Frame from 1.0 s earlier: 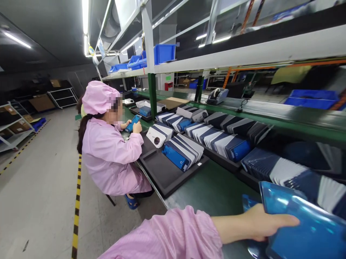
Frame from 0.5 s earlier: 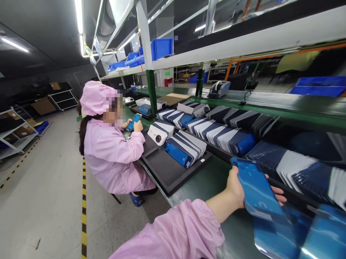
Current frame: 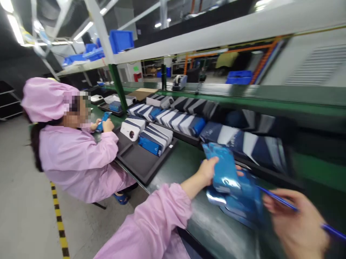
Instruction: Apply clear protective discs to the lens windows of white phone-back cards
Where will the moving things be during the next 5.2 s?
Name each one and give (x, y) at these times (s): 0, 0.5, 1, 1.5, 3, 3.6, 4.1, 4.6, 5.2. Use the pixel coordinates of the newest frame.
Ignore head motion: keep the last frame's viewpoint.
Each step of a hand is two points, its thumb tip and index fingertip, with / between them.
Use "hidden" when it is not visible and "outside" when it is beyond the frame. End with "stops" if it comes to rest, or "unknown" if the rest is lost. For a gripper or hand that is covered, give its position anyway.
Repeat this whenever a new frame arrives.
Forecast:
stack of white phone-back cards with blue backing: (224, 168) (228, 166) (227, 166) (234, 170) (225, 171) (220, 169) hidden hidden (228, 179)
blue pen: (298, 210) (272, 218) (266, 216) (295, 219) (267, 212) (331, 229) (202, 176) (179, 166) (179, 166)
left hand: (221, 157)/(235, 167) (228, 159)/(238, 165) (225, 157)/(237, 166) (236, 164)/(235, 166) (212, 154)/(241, 167) (207, 152)/(234, 161) unknown
right hand: (286, 190)/(272, 196) (235, 192)/(244, 204) (233, 193)/(241, 204) (271, 187)/(269, 191) (231, 195)/(242, 206) (280, 188)/(288, 198) (208, 175)/(207, 170) (214, 169)/(209, 159) (234, 186)/(251, 191)

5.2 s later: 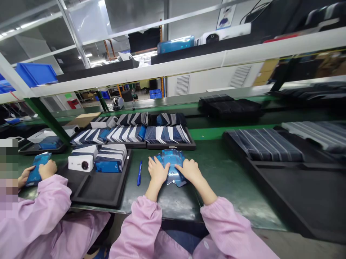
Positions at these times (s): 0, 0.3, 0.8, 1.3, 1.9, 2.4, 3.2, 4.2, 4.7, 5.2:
stack of white phone-back cards with blue backing: (171, 163) (171, 162) (175, 166) (172, 165) (171, 167) (172, 166) (170, 168) (177, 166) (176, 163) (177, 156)
second stack of white phone-back cards with blue backing: (178, 178) (178, 178) (190, 182) (187, 181) (188, 183) (191, 181) (187, 191) (183, 191) stops
left hand: (169, 163)/(156, 155) (170, 163)/(157, 154) (168, 156)/(164, 152) (173, 163)/(164, 151) (170, 163)/(167, 156) (172, 163)/(168, 155) (172, 163)/(167, 157) (176, 162)/(167, 154) (179, 171)/(167, 156) (183, 167)/(167, 152)
right hand: (175, 165)/(183, 163) (175, 165)/(182, 161) (177, 163)/(180, 161) (180, 157)/(180, 157) (182, 154)/(181, 155) (178, 156)/(179, 155) (175, 158)/(175, 158) (180, 161)/(186, 153) (178, 166)/(180, 164) unknown

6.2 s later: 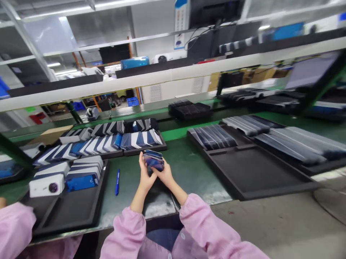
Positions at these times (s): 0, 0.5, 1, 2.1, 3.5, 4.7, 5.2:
left hand: (159, 170)/(140, 154) (164, 168)/(144, 151) (161, 166)/(146, 151) (161, 173)/(147, 151) (154, 165)/(146, 152) (159, 169)/(151, 153) (160, 170)/(153, 154)
right hand: (150, 168)/(153, 160) (151, 165)/(152, 159) (149, 169)/(152, 157) (152, 180)/(148, 162) (154, 168)/(152, 158) (157, 168)/(153, 159) (157, 169)/(154, 159)

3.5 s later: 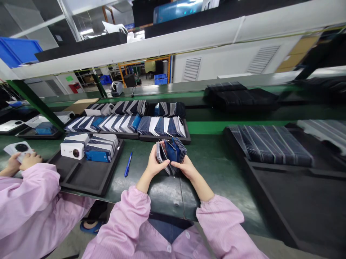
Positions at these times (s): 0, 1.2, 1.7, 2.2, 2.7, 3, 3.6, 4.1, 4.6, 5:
stack of white phone-back cards with blue backing: (170, 153) (176, 154) (177, 155) (170, 163) (160, 162) (161, 163) (165, 167) (168, 171) (168, 171) (160, 161)
second stack of white phone-back cards with blue backing: (176, 151) (184, 153) (185, 153) (191, 152) (191, 148) (186, 159) (192, 171) (192, 171) (192, 171) (185, 165)
clear protective disc: hidden hidden hidden hidden (170, 148) (174, 150) (181, 154) (174, 156) (172, 157) (158, 147)
left hand: (171, 161)/(164, 142) (176, 167)/(170, 145) (176, 168)/(172, 147) (176, 177)/(178, 153) (150, 151)/(167, 144) (152, 155)/(168, 147) (160, 154)/(177, 154) (166, 156)/(178, 161) (165, 157)/(177, 161) (154, 150)/(166, 146)
right hand: (170, 162)/(170, 149) (173, 163)/(171, 150) (173, 163)/(172, 151) (178, 160)/(175, 152) (184, 154)/(187, 150) (178, 170)/(181, 157) (185, 152)/(185, 155) (176, 157)/(176, 158) (173, 158)/(175, 158) (177, 159)/(187, 149)

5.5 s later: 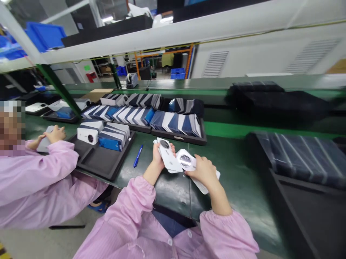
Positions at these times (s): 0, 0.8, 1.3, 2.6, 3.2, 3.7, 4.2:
stack of white phone-back cards with blue backing: (169, 156) (175, 156) (179, 158) (195, 157) (196, 154) (181, 152) (194, 153)
second stack of white phone-back cards with blue backing: (196, 170) (197, 154) (189, 160) hidden hidden hidden hidden
left hand: (161, 141)/(171, 144) (184, 162)/(174, 140) unknown
right hand: (187, 171)/(194, 156) (184, 165)/(189, 150) (178, 174)/(181, 148) (182, 170)/(179, 149) (179, 170)/(177, 152) (189, 163)/(180, 153) (199, 161)/(181, 158)

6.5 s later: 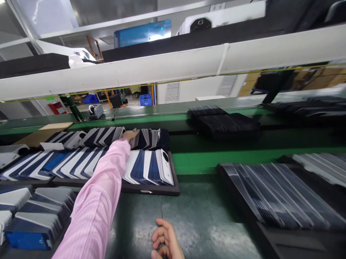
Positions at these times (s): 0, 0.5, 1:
left hand: (137, 135)/(134, 135) (164, 144)/(157, 139) outside

